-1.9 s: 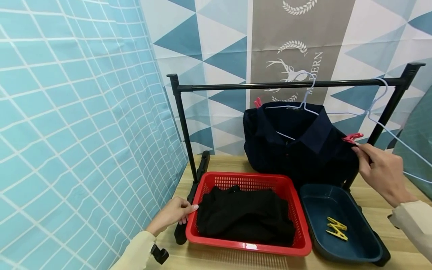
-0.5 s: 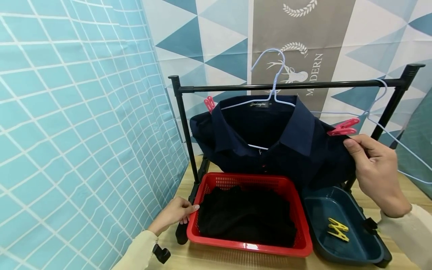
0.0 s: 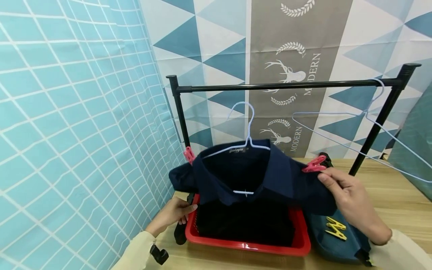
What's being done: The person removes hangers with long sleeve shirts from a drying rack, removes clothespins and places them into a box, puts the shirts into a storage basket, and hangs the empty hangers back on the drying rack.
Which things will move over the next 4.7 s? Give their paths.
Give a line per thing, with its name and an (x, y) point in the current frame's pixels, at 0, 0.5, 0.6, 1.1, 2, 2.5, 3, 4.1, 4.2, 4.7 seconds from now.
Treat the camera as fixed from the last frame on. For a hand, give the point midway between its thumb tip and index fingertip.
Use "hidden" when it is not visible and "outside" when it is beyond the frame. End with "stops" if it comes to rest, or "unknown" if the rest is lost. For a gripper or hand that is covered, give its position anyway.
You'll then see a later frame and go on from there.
navy collared shirt: (267, 187) (263, 206) stops
light blue wire hanger: (249, 141) (243, 172) (242, 176) (240, 183) stops
pink clothespin: (315, 165) (300, 194) (297, 198) (292, 202) (289, 194) (289, 197) (290, 199) (291, 196) (290, 192) (294, 189)
pink clothespin: (190, 155) (190, 187) (190, 191) (192, 197) (196, 195) stops
left hand: (189, 214) (184, 210) (182, 208) (179, 204) (184, 208) (187, 204) (187, 206) stops
right hand: (318, 179) (302, 208) (300, 211) (295, 215) (291, 202) (287, 193) (288, 196) (292, 191) (291, 189) (295, 185)

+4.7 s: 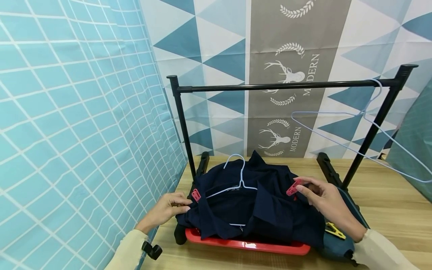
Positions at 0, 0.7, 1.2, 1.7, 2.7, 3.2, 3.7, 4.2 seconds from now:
pink clothespin: (294, 188) (305, 187) (315, 188) (326, 192) (337, 202) (337, 206) (336, 212) (333, 216)
right hand: (295, 184) (305, 184) (317, 185) (327, 188) (332, 202) (332, 211) (331, 216) (329, 217)

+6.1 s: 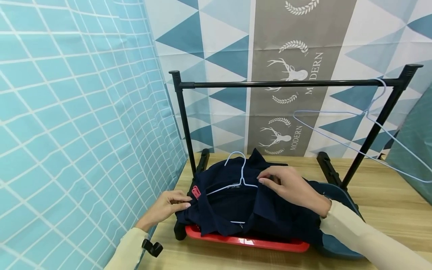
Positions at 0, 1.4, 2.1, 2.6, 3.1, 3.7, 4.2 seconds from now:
navy collared shirt: (260, 205) (269, 182) (267, 184) (266, 184) (265, 185) (265, 184) (250, 213)
light blue wire hanger: (242, 181) (243, 178) (243, 180) (243, 180) (243, 181) (242, 181) (243, 164)
pink clothespin: (196, 192) (196, 192) (196, 191) (196, 194) (194, 193) (193, 190) (208, 182)
right hand: (256, 182) (195, 191) (188, 199) (188, 201) (187, 199) (186, 192) (200, 181)

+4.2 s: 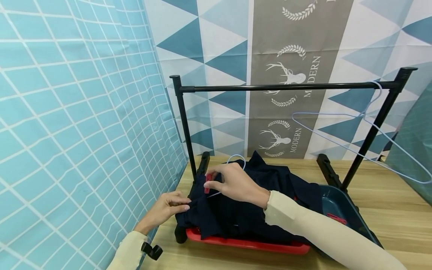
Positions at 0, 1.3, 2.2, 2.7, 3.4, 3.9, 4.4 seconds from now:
navy collared shirt: (250, 214) (257, 210) (259, 206) stops
light blue wire hanger: (243, 166) (234, 187) (241, 184) stops
pink clothespin: (208, 184) (239, 183) (266, 180) (278, 182) (296, 186) (306, 192) (316, 196)
right hand: (200, 182) (234, 182) (264, 178) (275, 179) (295, 183) (306, 188) (314, 194)

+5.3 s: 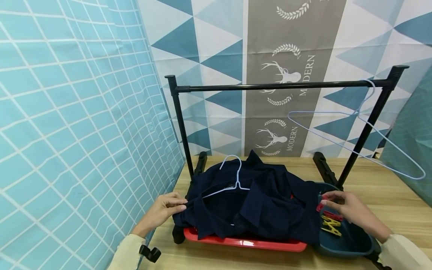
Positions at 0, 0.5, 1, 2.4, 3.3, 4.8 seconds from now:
navy collared shirt: (255, 205) (255, 205) (255, 204) (255, 205) (253, 202) (254, 195)
light blue wire hanger: (238, 184) (238, 184) (237, 183) (238, 184) (231, 180) (226, 174)
pink clothespin: (322, 204) (328, 208) (327, 213) (326, 225) hidden hidden
left hand: (182, 207) (182, 207) (182, 207) (182, 206) (185, 203) (207, 180)
right hand: (321, 201) (324, 211) (324, 217) (302, 208) (294, 211) (289, 199)

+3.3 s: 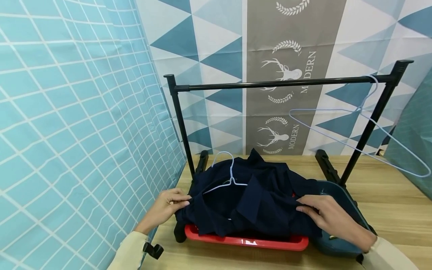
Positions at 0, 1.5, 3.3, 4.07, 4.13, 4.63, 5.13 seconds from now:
light blue wire hanger: (232, 179) (226, 173) (212, 174) (211, 173) (211, 173) (213, 174) (215, 175)
left hand: (185, 203) (207, 179) (200, 180) stops
right hand: (295, 211) (290, 198) (287, 202) (285, 191) stops

